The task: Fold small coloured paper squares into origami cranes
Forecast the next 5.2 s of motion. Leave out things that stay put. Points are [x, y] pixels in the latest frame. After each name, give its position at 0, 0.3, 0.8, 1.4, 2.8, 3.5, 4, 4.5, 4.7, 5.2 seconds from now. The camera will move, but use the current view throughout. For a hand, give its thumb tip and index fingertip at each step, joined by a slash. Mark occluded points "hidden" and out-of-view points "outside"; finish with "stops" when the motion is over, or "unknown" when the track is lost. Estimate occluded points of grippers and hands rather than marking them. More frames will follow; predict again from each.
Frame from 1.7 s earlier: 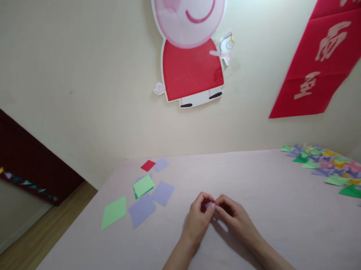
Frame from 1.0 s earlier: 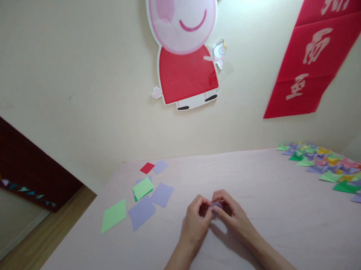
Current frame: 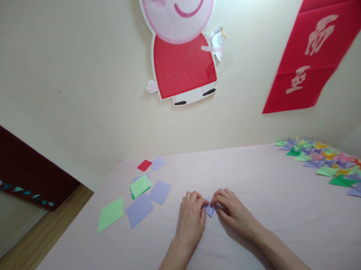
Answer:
partly folded purple origami paper: [209, 210] [208, 209] [211, 208] [213, 207] [206, 203] [209, 198] [207, 195] [212, 200] [212, 200] [208, 196]
left hand: [201, 209]/[209, 208] [199, 214]/[209, 209] [205, 210]/[211, 211] [210, 202]/[212, 206] [211, 202]/[211, 200] [208, 192]/[205, 190] [212, 199]/[213, 193] [217, 199]/[217, 200] [216, 198]/[216, 200] [211, 193]/[212, 200]
right hand: [219, 208]/[212, 210] [217, 205]/[214, 211] [216, 203]/[215, 209] [217, 200]/[214, 204] [212, 201]/[212, 202] [212, 193]/[216, 199] [212, 195]/[207, 195] [213, 195]/[210, 196] [214, 195]/[210, 197] [211, 193]/[211, 192]

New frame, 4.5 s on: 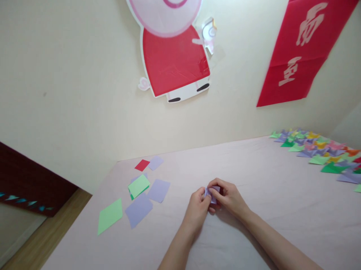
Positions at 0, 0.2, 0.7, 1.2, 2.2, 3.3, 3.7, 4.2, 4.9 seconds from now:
partly folded purple origami paper: [210, 195] [210, 195] [206, 192] [205, 192] [205, 193] [206, 189] [205, 191] [202, 188] [203, 203]
left hand: [215, 193]/[215, 195] [214, 193]/[214, 194] [209, 188]/[210, 195] [207, 186]/[207, 195] [210, 189]/[209, 196] [211, 189]/[212, 190] [211, 189]/[210, 193] [198, 192]/[201, 192] [201, 212]/[208, 204]
right hand: [211, 190]/[209, 191] [212, 190]/[208, 192] [209, 189]/[209, 188] [211, 184]/[214, 191] [207, 186]/[211, 192] [210, 183]/[214, 189] [209, 186]/[213, 193] [212, 183]/[210, 180] [209, 200]/[204, 204]

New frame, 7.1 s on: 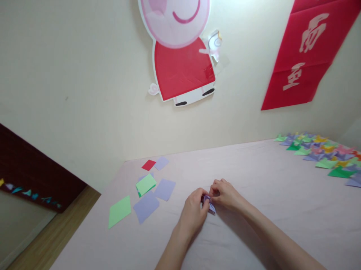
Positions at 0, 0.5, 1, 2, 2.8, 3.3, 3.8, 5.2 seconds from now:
partly folded purple origami paper: [210, 203] [210, 204] [214, 190] [212, 193] [213, 193] [212, 198] hidden [213, 197]
left hand: [207, 200]/[211, 200] [206, 191]/[210, 195] [216, 193]/[218, 192] [211, 187]/[213, 195] [212, 190]/[213, 195] [211, 203]/[209, 188] [226, 221]/[214, 198] [214, 209]/[211, 192]
right hand: [213, 198]/[211, 199] [214, 197]/[214, 199] [217, 191]/[213, 190] [216, 186]/[216, 191] [216, 186]/[220, 193] [215, 190]/[216, 195] [217, 191]/[214, 188] [224, 193]/[214, 191]

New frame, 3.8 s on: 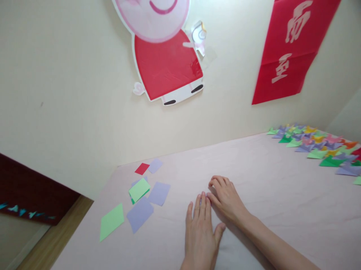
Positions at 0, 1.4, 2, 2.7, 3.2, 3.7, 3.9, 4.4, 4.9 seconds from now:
left hand: [223, 222]/[210, 198] [210, 210]/[207, 193] [204, 202]/[206, 198] [207, 204]/[206, 196] [204, 203]/[205, 199] [204, 203]/[205, 196] [205, 203]/[207, 197] [206, 202]/[207, 202] [207, 201]/[206, 199]
right hand: [212, 190]/[210, 187] [219, 192]/[210, 192] [213, 197]/[210, 201] [211, 197]/[210, 202] [211, 196]/[211, 200] stops

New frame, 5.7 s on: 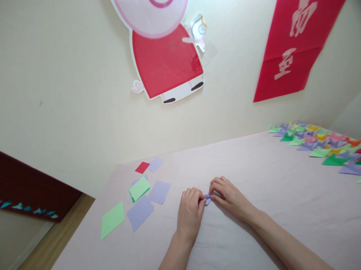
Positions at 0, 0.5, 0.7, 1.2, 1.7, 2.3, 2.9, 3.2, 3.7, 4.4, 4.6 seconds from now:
partly folded purple origami paper: [207, 199] [208, 200] [207, 200] [206, 201] [200, 188] [203, 189] [203, 191] stops
left hand: [202, 198]/[204, 203] [204, 198]/[207, 202] [203, 198]/[205, 201] [204, 197]/[205, 202] [195, 189]/[197, 193] [202, 192]/[205, 195] [205, 193]/[205, 197] [203, 193]/[203, 195] [203, 192]/[203, 195] [201, 191]/[202, 193] [201, 191]/[202, 192]
right hand: [211, 194]/[210, 196] [210, 195]/[211, 199] [210, 194]/[214, 199] [209, 195]/[211, 198] [210, 188]/[213, 192] [205, 188]/[205, 188] [205, 190]/[206, 192] [206, 189]/[207, 193] [205, 190]/[207, 193] [204, 192]/[208, 198] [203, 193]/[207, 197]

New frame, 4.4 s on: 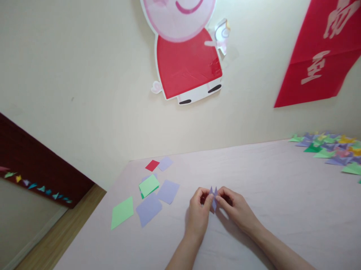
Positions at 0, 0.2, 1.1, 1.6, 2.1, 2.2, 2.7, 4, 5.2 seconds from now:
left hand: [212, 195]/[213, 197] [212, 195]/[213, 197] [212, 195]/[211, 198] [215, 197]/[214, 199] [213, 198]/[214, 202] [213, 198]/[213, 202] [219, 200]/[219, 206] [219, 199]/[218, 207] [213, 195]/[212, 195]

